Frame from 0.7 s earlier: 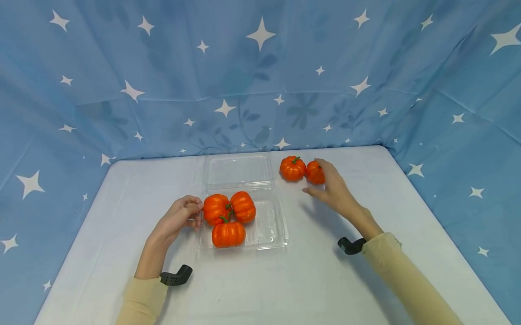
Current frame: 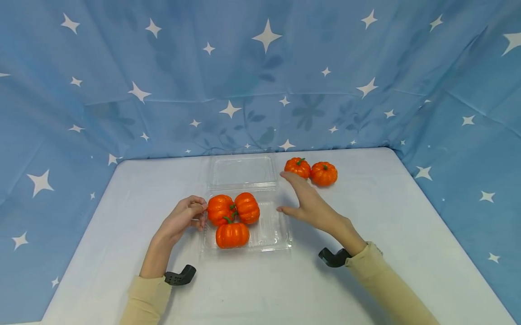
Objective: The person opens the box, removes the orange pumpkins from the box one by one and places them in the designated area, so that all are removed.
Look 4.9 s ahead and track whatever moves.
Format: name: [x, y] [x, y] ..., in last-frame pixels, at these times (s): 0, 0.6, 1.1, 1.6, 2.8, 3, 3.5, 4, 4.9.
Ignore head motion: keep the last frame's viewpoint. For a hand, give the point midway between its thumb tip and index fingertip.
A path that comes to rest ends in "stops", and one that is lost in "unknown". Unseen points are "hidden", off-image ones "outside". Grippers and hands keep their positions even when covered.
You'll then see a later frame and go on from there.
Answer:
small orange pumpkin: [247, 209] [247, 209] [247, 209] [246, 209] [249, 209] [250, 209] [251, 212] [255, 212] [263, 209]
right hand: [284, 192] [265, 203] [255, 212] [252, 213] [250, 210] [251, 210] [256, 212] [261, 212] [271, 209]

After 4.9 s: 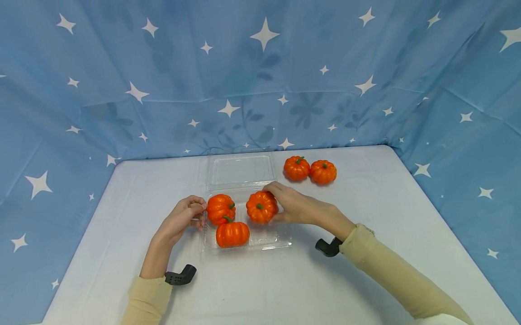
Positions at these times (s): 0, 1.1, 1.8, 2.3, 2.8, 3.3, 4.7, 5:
small orange pumpkin: [262, 208] [278, 201] [294, 195] [304, 188] [306, 189] stops
right hand: [270, 208] [287, 202] [304, 196] [315, 189] [317, 192] [317, 192] [319, 190] [319, 189]

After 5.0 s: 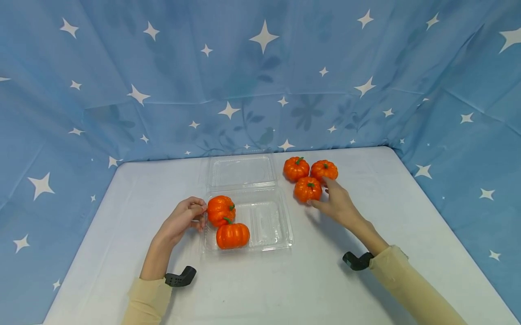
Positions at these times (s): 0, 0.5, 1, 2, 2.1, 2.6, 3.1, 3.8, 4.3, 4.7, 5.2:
small orange pumpkin: [233, 236] [233, 236] [233, 236] [233, 236] [233, 236] [233, 235] [234, 235] [234, 233] [234, 234] [238, 230] [244, 227]
right hand: [319, 190] [309, 192] [290, 200] [245, 225] [243, 226] [239, 232] [241, 233] [242, 232] [241, 232] [246, 230] [253, 228]

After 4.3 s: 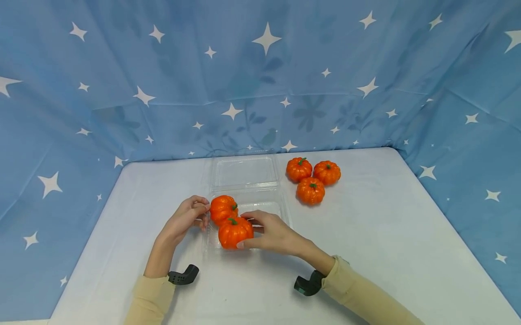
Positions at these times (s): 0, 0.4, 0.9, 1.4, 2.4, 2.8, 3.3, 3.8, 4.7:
small orange pumpkin: [236, 233] [241, 229] [247, 226] [255, 222] [280, 212] [293, 208] [308, 204] [324, 198] [342, 189]
right hand: [243, 231] [248, 229] [255, 228] [263, 224] [290, 216] [304, 212] [319, 209] [334, 202] [354, 194]

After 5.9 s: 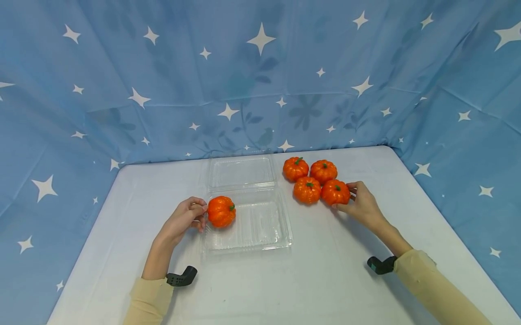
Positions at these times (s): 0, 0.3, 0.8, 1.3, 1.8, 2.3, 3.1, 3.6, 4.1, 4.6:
right hand: [347, 197] [346, 194] [344, 193] [339, 186] [322, 185] [294, 192] [261, 199] [239, 204] [232, 209] [227, 214]

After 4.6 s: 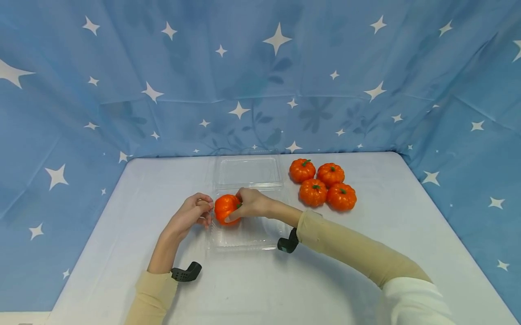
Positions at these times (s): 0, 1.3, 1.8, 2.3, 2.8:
small orange pumpkin: [228, 209] [264, 203] [291, 203] [320, 215] [328, 217]
right hand: [234, 212] [270, 200] [297, 202] [325, 213] [332, 217]

